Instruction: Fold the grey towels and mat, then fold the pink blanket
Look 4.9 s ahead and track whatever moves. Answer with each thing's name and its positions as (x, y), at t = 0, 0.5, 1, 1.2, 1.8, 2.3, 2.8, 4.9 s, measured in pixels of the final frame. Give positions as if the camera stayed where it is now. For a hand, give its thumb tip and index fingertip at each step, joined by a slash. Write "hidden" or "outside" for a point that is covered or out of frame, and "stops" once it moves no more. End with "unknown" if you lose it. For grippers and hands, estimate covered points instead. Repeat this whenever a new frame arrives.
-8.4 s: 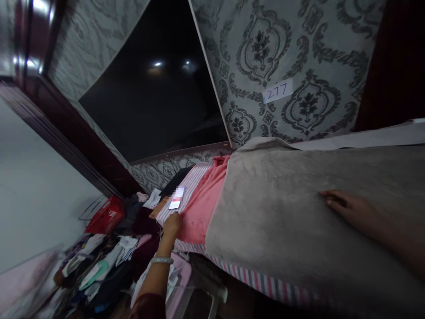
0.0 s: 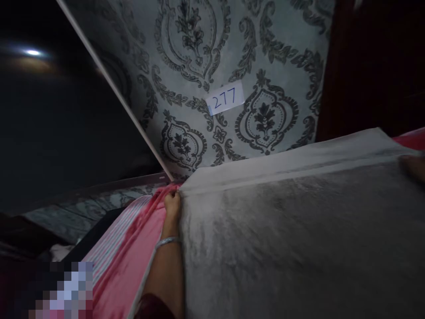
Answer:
grey towel: (296, 244) (294, 237) (295, 245) (286, 254) (286, 254) (286, 254) (286, 254) (273, 249)
left hand: (178, 191)/(179, 190) (181, 184)/(181, 185) (176, 188)/(176, 186) (210, 188)/(210, 179) (196, 188)/(193, 186) (239, 202)/(238, 189) (188, 218)/(188, 207) unknown

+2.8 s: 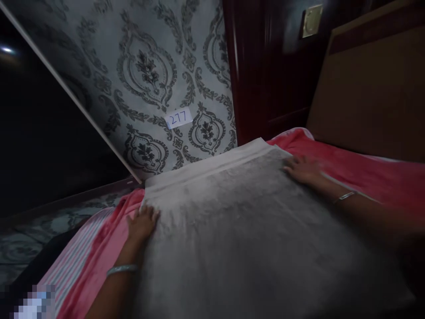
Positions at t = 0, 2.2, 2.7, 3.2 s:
grey towel: (232, 230) (226, 225) (215, 222) (218, 221)
right hand: (279, 169)/(280, 163) (402, 214)/(402, 213) (351, 189)/(355, 189) (327, 177)/(329, 175)

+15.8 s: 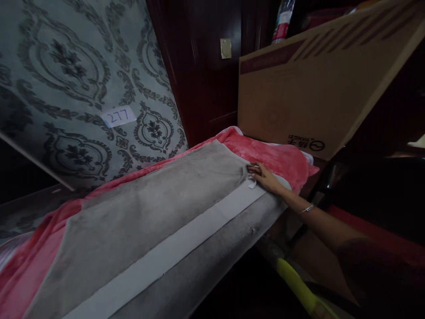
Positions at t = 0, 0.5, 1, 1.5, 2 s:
grey towel: (166, 226) (169, 213) (173, 209) (174, 206) (173, 205)
right hand: (250, 174)/(247, 164) (244, 163)/(237, 160) (249, 168)/(240, 162) (249, 179)/(245, 172) (240, 173)/(244, 171)

